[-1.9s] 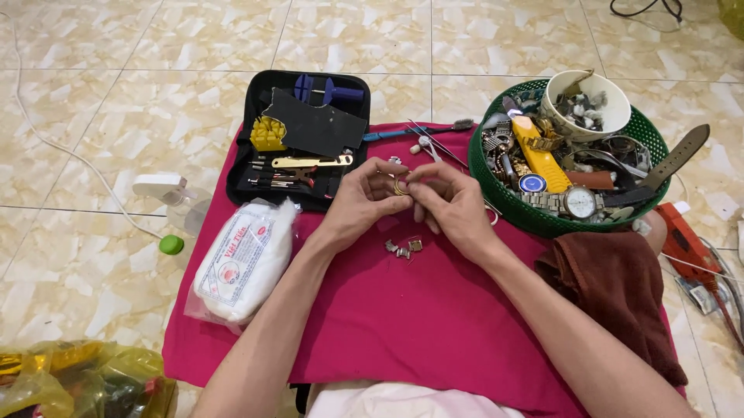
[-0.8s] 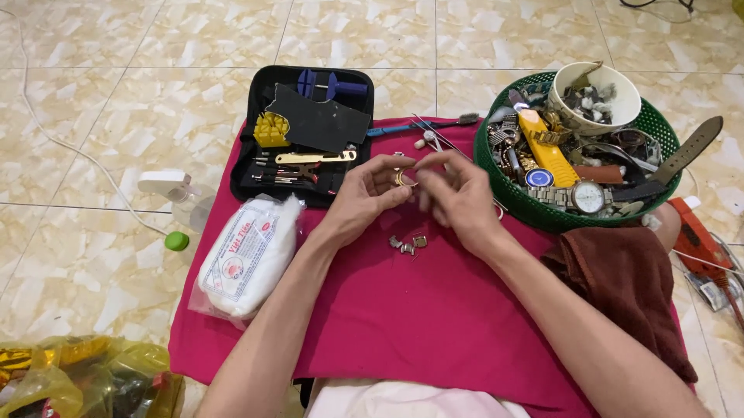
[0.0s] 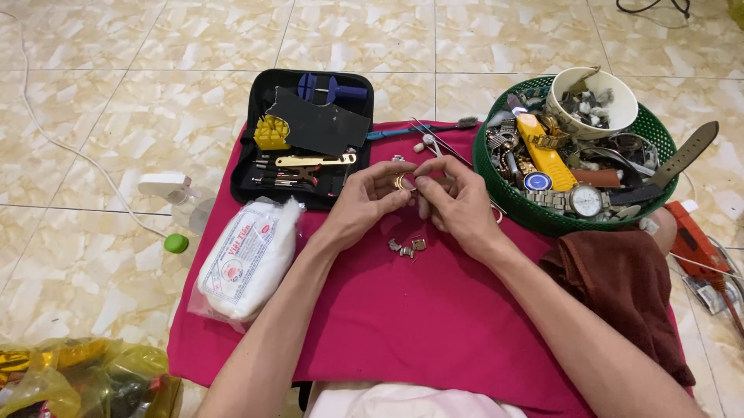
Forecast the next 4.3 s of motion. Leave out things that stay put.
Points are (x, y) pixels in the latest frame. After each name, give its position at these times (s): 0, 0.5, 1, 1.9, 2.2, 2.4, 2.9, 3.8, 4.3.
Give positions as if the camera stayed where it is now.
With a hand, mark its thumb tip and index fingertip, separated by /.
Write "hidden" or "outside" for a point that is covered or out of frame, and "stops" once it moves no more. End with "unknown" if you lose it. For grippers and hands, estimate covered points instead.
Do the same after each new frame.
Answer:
round metal watch case: (403, 183) (404, 184) (402, 182) (416, 174) (406, 176) (410, 186) (402, 186) stops
left hand: (410, 197)/(415, 165) (410, 198)/(416, 166) (409, 195)/(416, 163) (419, 189)/(414, 181) (401, 169)/(413, 169) (401, 179)/(415, 167) (395, 171)/(406, 166) (399, 162)/(400, 195) (401, 163)/(406, 190)
right hand: (422, 183)/(417, 173) (421, 182)/(417, 172) (419, 183)/(415, 174) (431, 167)/(429, 159) (434, 171)/(430, 164) (429, 175)/(423, 169) (415, 186)/(414, 181) (414, 189)/(411, 198) (413, 187)/(412, 201)

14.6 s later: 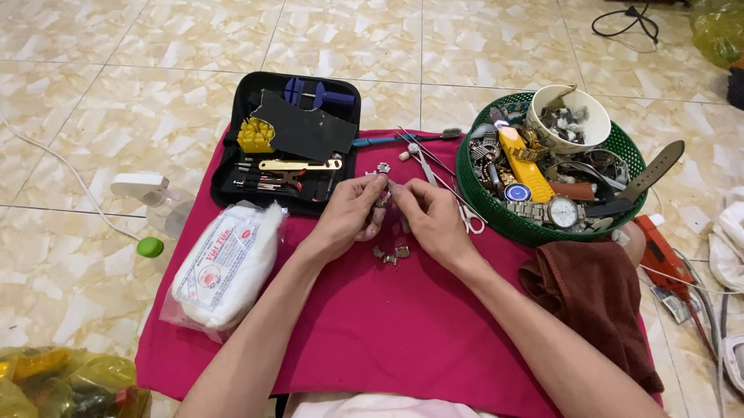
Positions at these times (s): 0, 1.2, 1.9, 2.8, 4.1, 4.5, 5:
right hand: (397, 190)/(393, 212) (386, 212)/(388, 232) (400, 198)/(395, 220) (399, 195)/(396, 219) (388, 207)/(392, 228) (395, 202)/(397, 223) (393, 202)/(397, 225)

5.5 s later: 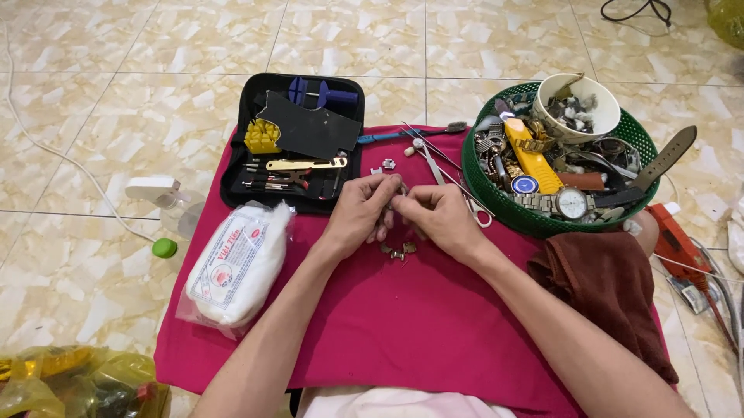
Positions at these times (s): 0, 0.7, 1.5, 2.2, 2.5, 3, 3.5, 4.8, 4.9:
left hand: (391, 180)/(404, 193) (391, 180)/(403, 193) (394, 179)/(403, 197) (389, 177)/(402, 190) (385, 174)/(399, 184) (389, 177)/(404, 183) (388, 176)/(401, 185) (393, 169)/(396, 205) (394, 167)/(389, 203)
right hand: (395, 204)/(403, 226) (400, 201)/(405, 222) (400, 194)/(405, 216) (401, 194)/(404, 218) (395, 193)/(394, 209) (402, 189)/(401, 208) (394, 201)/(395, 220) (404, 192)/(401, 204) (405, 191)/(401, 205)

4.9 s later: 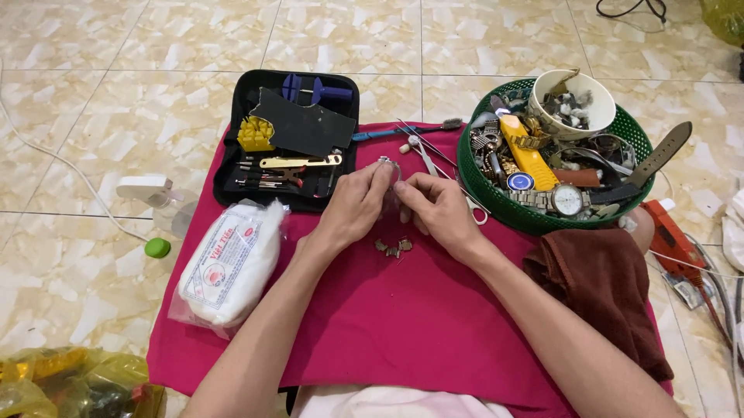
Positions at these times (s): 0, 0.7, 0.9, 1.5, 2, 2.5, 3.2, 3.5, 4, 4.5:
left hand: (389, 164)/(384, 201) (388, 175)/(377, 213) (389, 176)/(376, 214) (382, 173)/(374, 216) (384, 172)/(373, 216) (386, 174)/(373, 215) (386, 171)/(375, 212) stops

